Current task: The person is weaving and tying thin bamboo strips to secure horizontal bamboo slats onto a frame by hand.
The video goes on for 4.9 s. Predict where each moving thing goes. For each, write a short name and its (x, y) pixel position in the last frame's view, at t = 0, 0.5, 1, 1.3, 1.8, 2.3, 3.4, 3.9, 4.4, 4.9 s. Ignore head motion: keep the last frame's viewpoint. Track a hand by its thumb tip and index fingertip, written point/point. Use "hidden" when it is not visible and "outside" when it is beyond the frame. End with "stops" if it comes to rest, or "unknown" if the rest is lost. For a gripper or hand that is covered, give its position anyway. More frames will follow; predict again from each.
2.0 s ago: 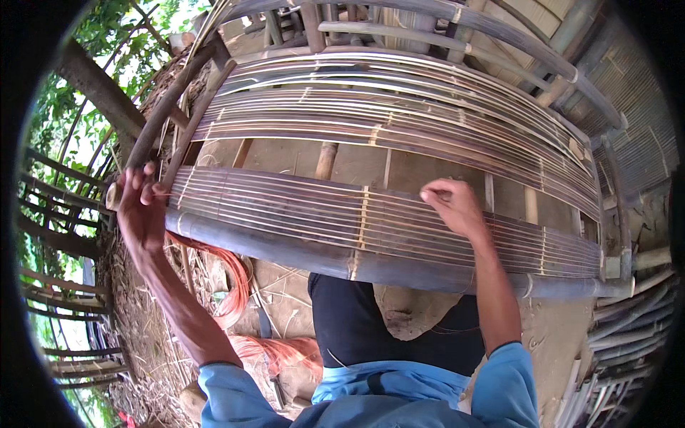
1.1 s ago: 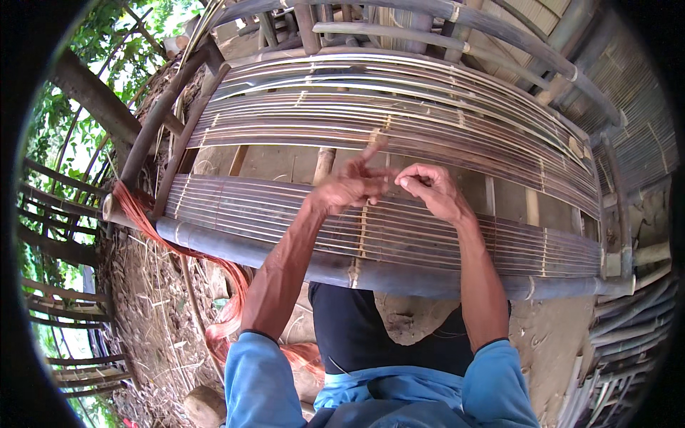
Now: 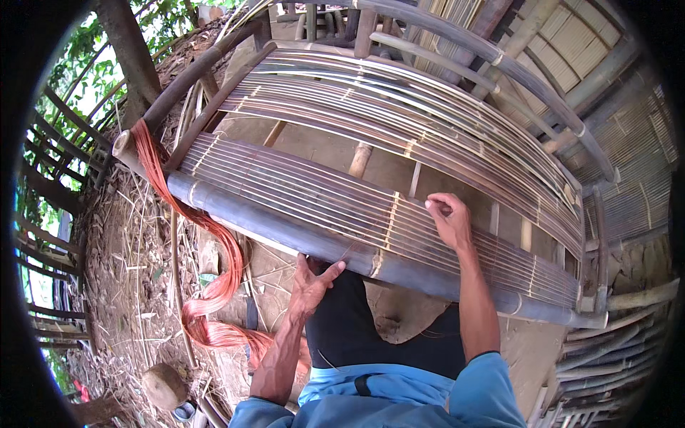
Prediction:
thin red binding string: (369, 238) (355, 258) (354, 279) (336, 282) (334, 265) stops
thin red binding string: (246, 173) (246, 173) (246, 173) (242, 181) (236, 193) (235, 157) (242, 160) (231, 199) (212, 174) (229, 197)
left hand: (341, 265)/(317, 249) (338, 287)/(342, 300) (314, 307)/(311, 334) (286, 280)/(297, 304) (210, 238)/(213, 234) (124, 153)/(130, 141) (218, 175)/(208, 170) (132, 269)/(133, 279) (60, 195)/(46, 195) (85, 312)/(87, 326)
right hand: (428, 204)/(430, 199) (408, 220)/(410, 204) (377, 261)/(392, 260) (375, 276)/(390, 273) (323, 172)/(325, 169) (303, 154)/(305, 148) (281, 148)/(282, 150) (293, 162)/(305, 172) stops

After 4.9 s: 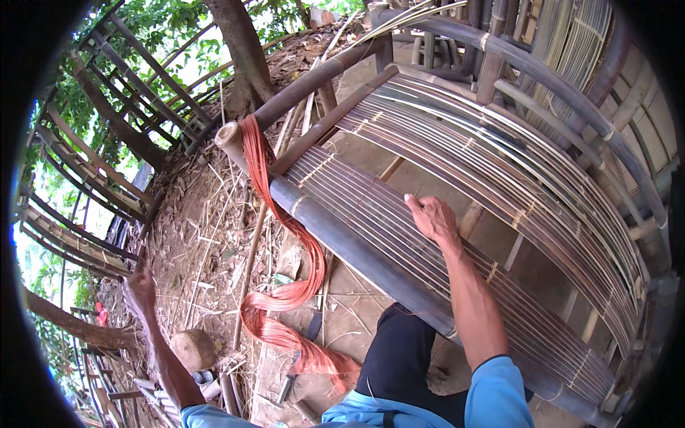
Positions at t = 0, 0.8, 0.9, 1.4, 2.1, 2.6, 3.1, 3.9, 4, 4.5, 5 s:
long thin bamboo slat: (514, 225) (514, 225) (514, 225) (526, 237) (507, 241) (487, 261) (507, 265) (495, 260) (494, 262) (497, 253) (503, 255)
thin red binding string: (332, 209) (361, 184) (356, 189) (337, 193) (337, 192) (331, 162) (392, 175) (349, 196) (342, 202) (351, 208) (360, 194)
left hand: (146, 268)/(144, 280) (288, 181)/(305, 200) (275, 168)/(281, 188) (231, 207)/(239, 219) (188, 208)/(203, 212) (273, 149)/(281, 136) (393, 172)/(386, 166) (285, 224)/(281, 233) (240, 255)/(236, 275) (245, 288)/(238, 293) (321, 208)/(294, 196)
right hand: (408, 196)/(418, 212) (411, 195)/(424, 217) (412, 197)/(426, 219) (482, 209)/(490, 201) (483, 229)/(483, 216) (456, 212)/(456, 199) (402, 181)/(401, 177) (427, 198)/(436, 204) (423, 199)/(437, 208) (414, 192)/(429, 203) (412, 191)/(425, 201)

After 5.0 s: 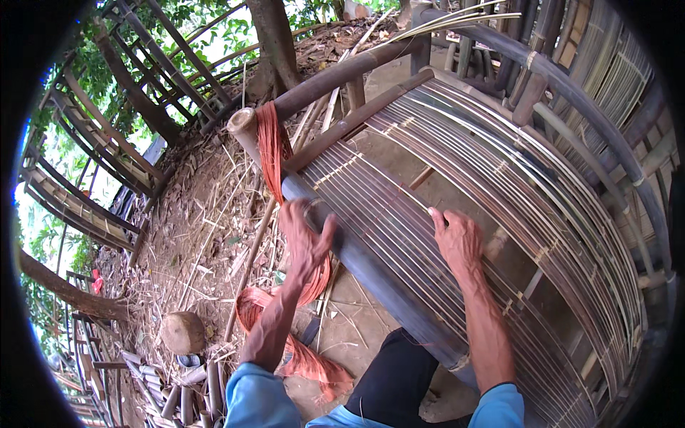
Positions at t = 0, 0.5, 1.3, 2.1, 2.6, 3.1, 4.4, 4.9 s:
thin red binding string: (380, 209) (389, 213) (389, 213) (401, 204) (386, 185) (400, 192) (403, 222) (403, 222)
left hand: (334, 216)/(306, 198) (415, 187)/(397, 187) (415, 189)/(399, 179) (369, 197)/(368, 219) (327, 144)/(321, 138) (420, 168)/(417, 169) (417, 263)/(393, 267) (451, 343)/(449, 338)
right hand: (435, 210)/(447, 223) (434, 214)/(448, 228) (438, 212)/(449, 226) (434, 212)/(452, 235) (431, 212)/(435, 223) (429, 214)/(437, 229) (478, 233)/(479, 232) (546, 321)/(544, 349)

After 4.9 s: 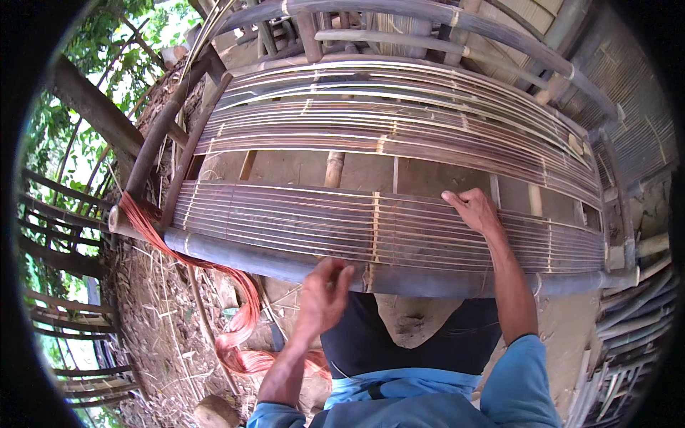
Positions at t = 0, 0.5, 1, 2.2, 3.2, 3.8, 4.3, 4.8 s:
thin red binding string: (385, 251) (392, 188) (387, 184) (355, 229) (357, 271) (330, 282) (390, 228) (390, 228)
thin red binding string: hidden hidden (473, 329) (473, 329) (473, 329) (473, 329) (484, 300) (464, 185)
left hand: (345, 271)/(341, 268) (248, 149)/(257, 138) (373, 176)/(377, 163) (295, 273)/(276, 269) (305, 345)/(314, 358) (266, 303)/(280, 306) (469, 282)/(459, 250) (416, 184)/(406, 182)
right hand: (444, 193)/(467, 216) (414, 185)/(411, 174) (409, 183)/(404, 181) (426, 199)/(434, 203) (399, 215)/(403, 202) (397, 249)/(395, 239) (486, 266)/(486, 260) (523, 189)/(522, 191)

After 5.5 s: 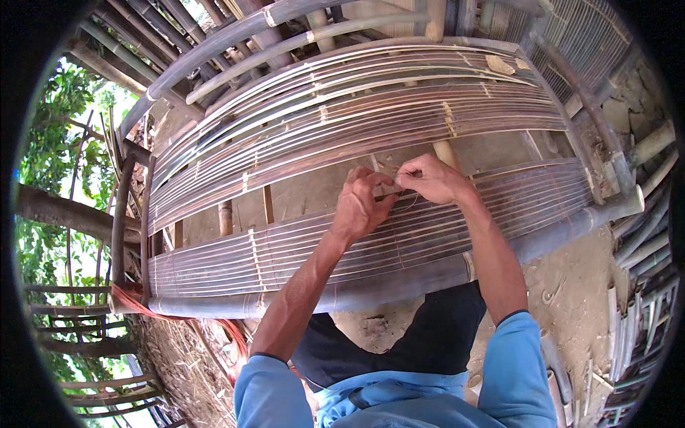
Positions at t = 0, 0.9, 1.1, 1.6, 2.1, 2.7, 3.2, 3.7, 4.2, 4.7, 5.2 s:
thin red binding string: (394, 189) (356, 227) (308, 308) (308, 341) (388, 231) hidden hidden hidden hidden hidden hidden
left hand: (389, 194)/(388, 181) (312, 318)/(302, 325) (249, 405)/(252, 400) outside (168, 417)/(188, 423) (256, 425)/(260, 419) outside outside outside unknown
right hand: (398, 181)/(401, 185) (398, 186)/(400, 192) (399, 171)/(399, 166) (353, 274)/(372, 259) (407, 287)/(414, 262) (523, 400)/(532, 376) outside unknown

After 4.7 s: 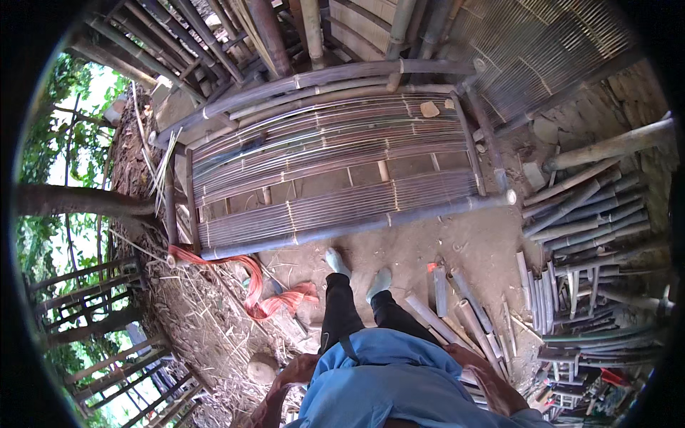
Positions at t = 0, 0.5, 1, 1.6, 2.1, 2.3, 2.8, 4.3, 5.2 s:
thin red binding string: hidden hidden hidden (436, 200) (427, 162) (426, 169) (432, 175) (447, 193) (436, 184)
left hand: (323, 367)/(321, 371) (328, 314)/(316, 319) (367, 199)/(363, 204) (427, 194)/(424, 196) (419, 164)/(420, 168) (401, 168)/(402, 173) (427, 176)/(426, 180) (427, 172)/(429, 180) (430, 181)/(428, 188)
right hand: (432, 359)/(427, 361) (436, 364)/(430, 362) (452, 212)/(456, 215) (444, 201)/(447, 204) (440, 161)/(436, 163) (450, 168)/(449, 169) (442, 174)/(438, 168) (462, 206)/(478, 202) (451, 183)/(453, 192)

